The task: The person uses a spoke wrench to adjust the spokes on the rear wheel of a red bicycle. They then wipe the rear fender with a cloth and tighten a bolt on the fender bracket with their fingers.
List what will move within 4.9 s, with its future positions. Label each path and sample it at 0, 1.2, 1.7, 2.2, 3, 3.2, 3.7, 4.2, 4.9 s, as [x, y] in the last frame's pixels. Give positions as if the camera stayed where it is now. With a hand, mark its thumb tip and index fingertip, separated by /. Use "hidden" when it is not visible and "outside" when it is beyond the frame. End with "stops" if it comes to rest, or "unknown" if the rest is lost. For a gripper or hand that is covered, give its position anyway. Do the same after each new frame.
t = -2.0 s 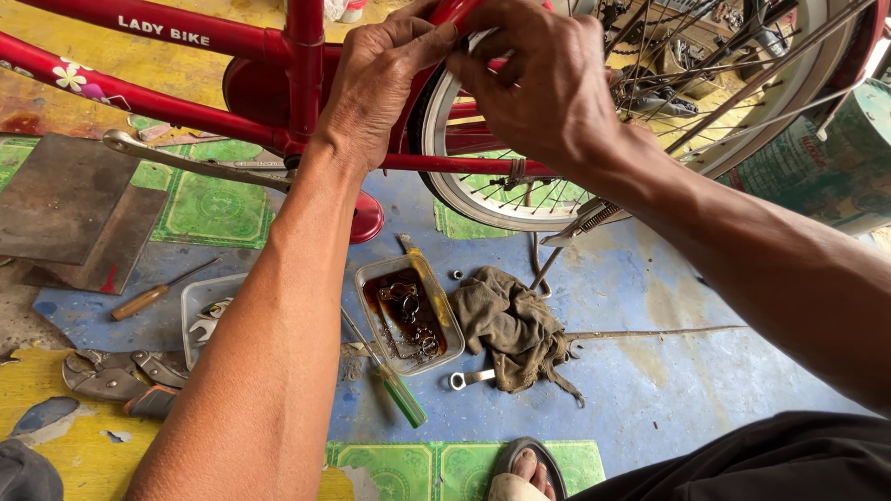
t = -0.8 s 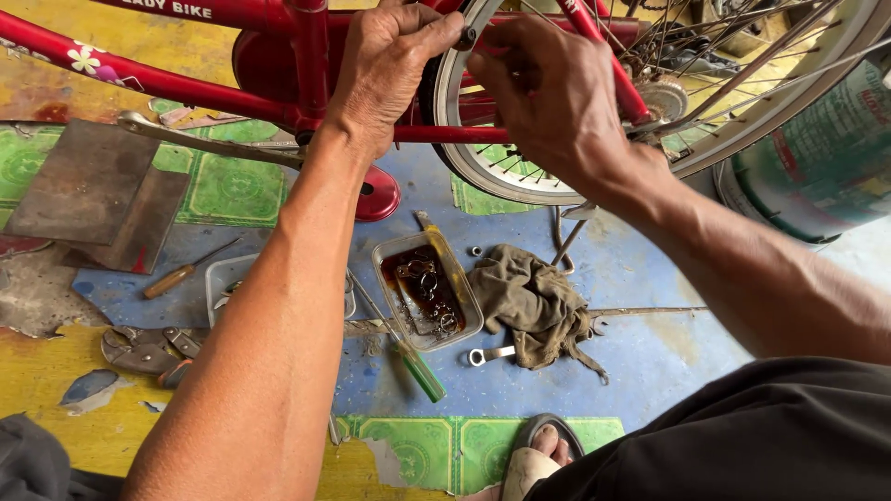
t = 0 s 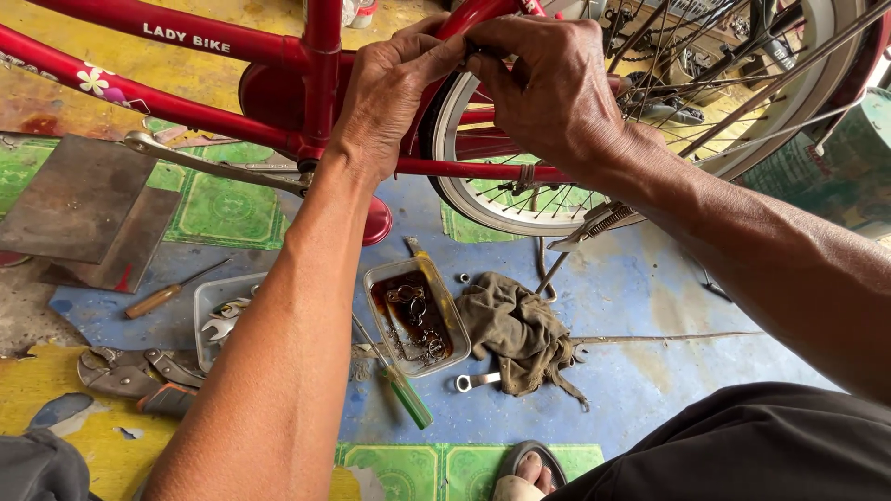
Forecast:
left hand: [457, 50]/[467, 47] [436, 54]/[451, 32] [430, 57]/[443, 36] [430, 55]/[446, 35] [431, 60]/[444, 38] [430, 58]/[446, 37] [432, 62]/[445, 38] [433, 56]/[449, 36] [437, 29]/[446, 40]
right hand: [477, 55]/[463, 38] [453, 49]/[456, 57] [456, 54]/[444, 49] [458, 54]/[442, 36] [441, 62]/[448, 53] [452, 62]/[444, 39] [449, 53]/[449, 45] [457, 52]/[448, 39] [452, 22]/[448, 11]

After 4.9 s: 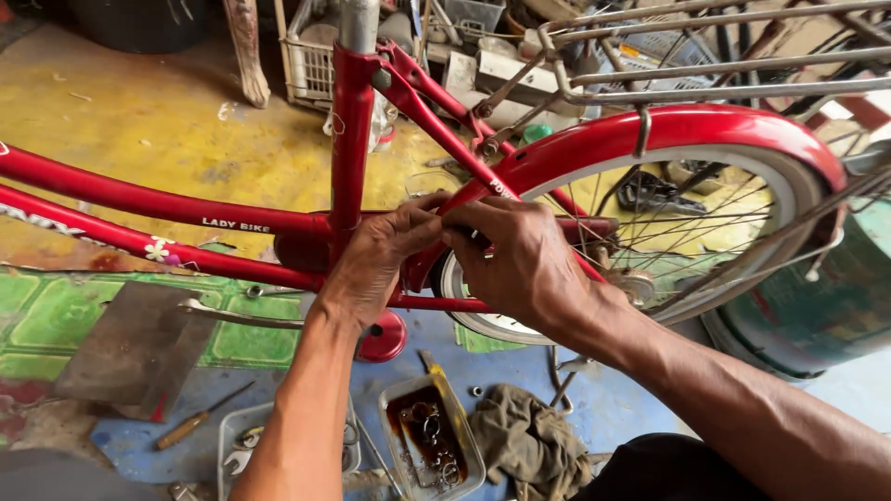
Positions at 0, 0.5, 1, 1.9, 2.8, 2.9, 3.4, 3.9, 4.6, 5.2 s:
red rear fender: [599, 139] [599, 139] [599, 139] [607, 143] [610, 137] [606, 134] [600, 137] [603, 139] [602, 130] [598, 121]
left hand: [439, 225]/[448, 228] [438, 214]/[453, 208] [440, 209]/[451, 205] [462, 145]/[473, 169] [467, 141]/[467, 166] [470, 141]/[465, 167] [471, 147]/[471, 168] [461, 148]/[456, 179] [437, 168]/[448, 184] [460, 142]/[464, 157]
right hand: [450, 233]/[446, 221] [461, 233]/[448, 208] [533, 173]/[526, 166] [558, 193]/[542, 197] [550, 192]/[550, 190] [548, 191]/[550, 188] [569, 191]/[566, 189] [577, 193]/[577, 189] [558, 182]/[546, 176] [533, 176]/[518, 178]

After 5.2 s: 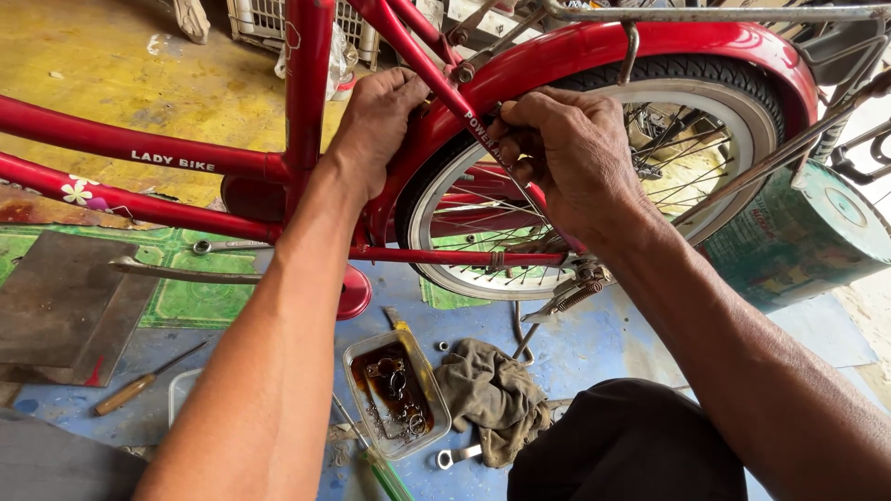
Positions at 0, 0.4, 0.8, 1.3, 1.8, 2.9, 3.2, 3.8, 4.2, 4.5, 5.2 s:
red rear fender: [582, 49] [577, 56] [579, 51] [581, 56] [582, 53] [572, 57] [574, 56] [568, 57] stops
left hand: [431, 75]/[435, 94] [448, 84]/[454, 83] [447, 74]/[459, 74] [444, 73]/[451, 86] [439, 76]/[448, 87] [436, 77]/[448, 89] [432, 79]/[445, 88] stops
right hand: [511, 110]/[495, 113] [511, 151]/[500, 141] [449, 159]/[444, 164] [460, 143]/[456, 153] [460, 134]/[455, 137] [455, 143]/[450, 143] [448, 146]/[450, 147] [449, 140]/[457, 144] [445, 140]/[452, 137] [446, 139]/[452, 134] [452, 133]/[454, 129]

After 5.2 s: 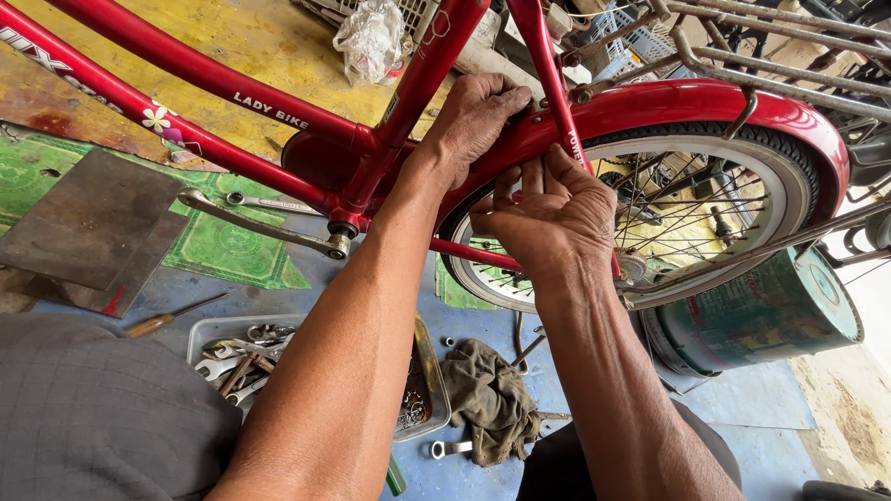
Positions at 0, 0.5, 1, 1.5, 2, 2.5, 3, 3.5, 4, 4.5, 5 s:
red rear fender: [665, 102] [666, 101] [665, 100] [667, 103] [639, 105] [632, 101] [641, 103] [643, 101] [644, 95] [639, 98] [629, 96]
left hand: [527, 90]/[533, 106] [528, 90]/[533, 106] [533, 74]/[536, 92] [530, 74]/[536, 94] [518, 80]/[521, 97] [530, 87]/[535, 124] [536, 103]/[532, 121] [532, 86]/[542, 117] [538, 76]/[544, 89] [534, 77]/[537, 116] [537, 69]/[544, 107]
right hand: [555, 145]/[555, 141] [542, 134]/[543, 141] [554, 134]/[553, 135] [547, 126]/[550, 135] [545, 126]/[545, 127] [548, 127]/[554, 119] [541, 115]/[544, 118] [548, 118]/[547, 112] [547, 124]/[546, 123] [545, 131]/[542, 127] [554, 133]/[550, 122]

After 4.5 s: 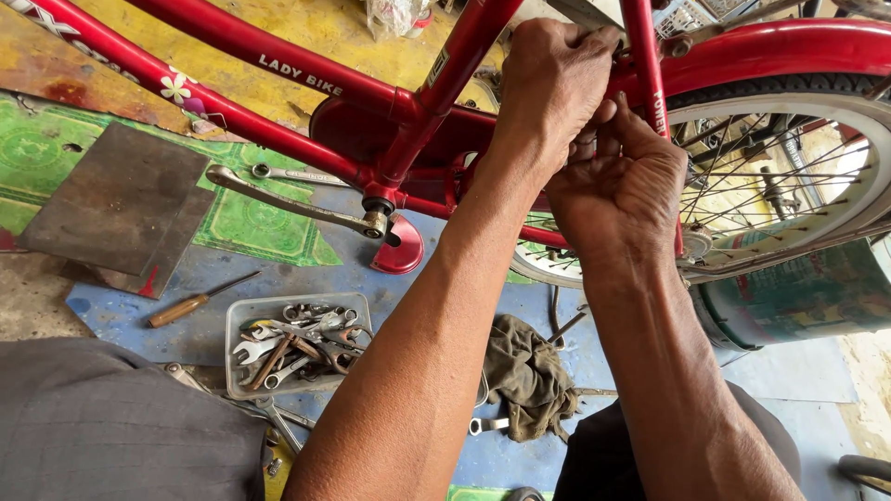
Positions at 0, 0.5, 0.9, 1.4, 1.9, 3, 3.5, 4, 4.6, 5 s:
red rear fender: [752, 52] [739, 49] [728, 50] [723, 48] [725, 49] [792, 52] [794, 45] [815, 45] [832, 41] [814, 47]
left hand: [612, 27]/[612, 76] [616, 17]/[619, 65] [612, 22]/[620, 58] [610, 22]/[611, 50] [631, 24]/[632, 37] [636, 45]/[644, 35] [627, 40]/[634, 36] [634, 41]/[625, 52] [663, 37]/[666, 29] [650, 53]/[661, 34]
right hand: [623, 96]/[619, 91] [637, 99]/[631, 84] [631, 100]/[621, 98] [635, 104]/[622, 96] [629, 117]/[619, 100] [630, 135]/[620, 108] [644, 126]/[624, 107] [641, 128]/[633, 109] [656, 125]/[646, 90] [656, 131]/[646, 98]

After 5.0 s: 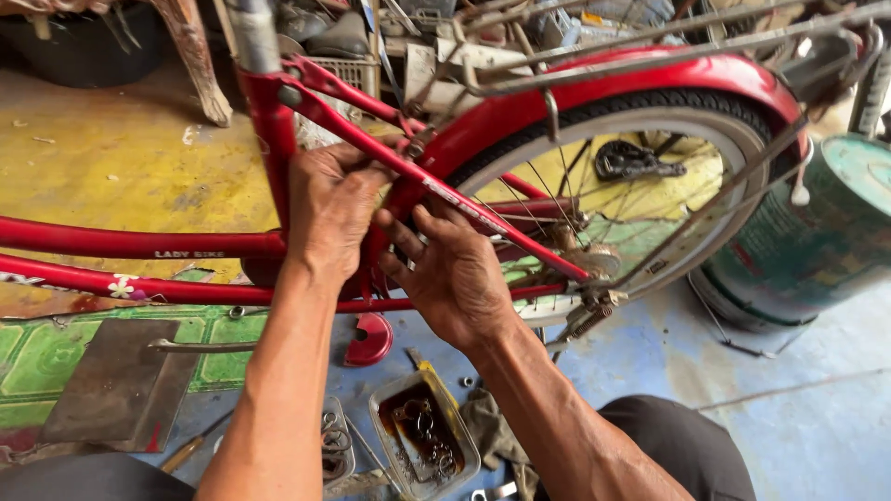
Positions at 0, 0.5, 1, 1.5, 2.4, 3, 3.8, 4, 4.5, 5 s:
left hand: [398, 156]/[406, 137] [400, 159]/[405, 141] [397, 169]/[401, 147] [393, 168]/[398, 155] [404, 161]/[400, 143] [400, 160]/[402, 151] [398, 155]/[400, 156] stops
right hand: [422, 212]/[415, 186] [426, 202]/[417, 187] [412, 213]/[406, 188] [414, 201]/[397, 183] stops

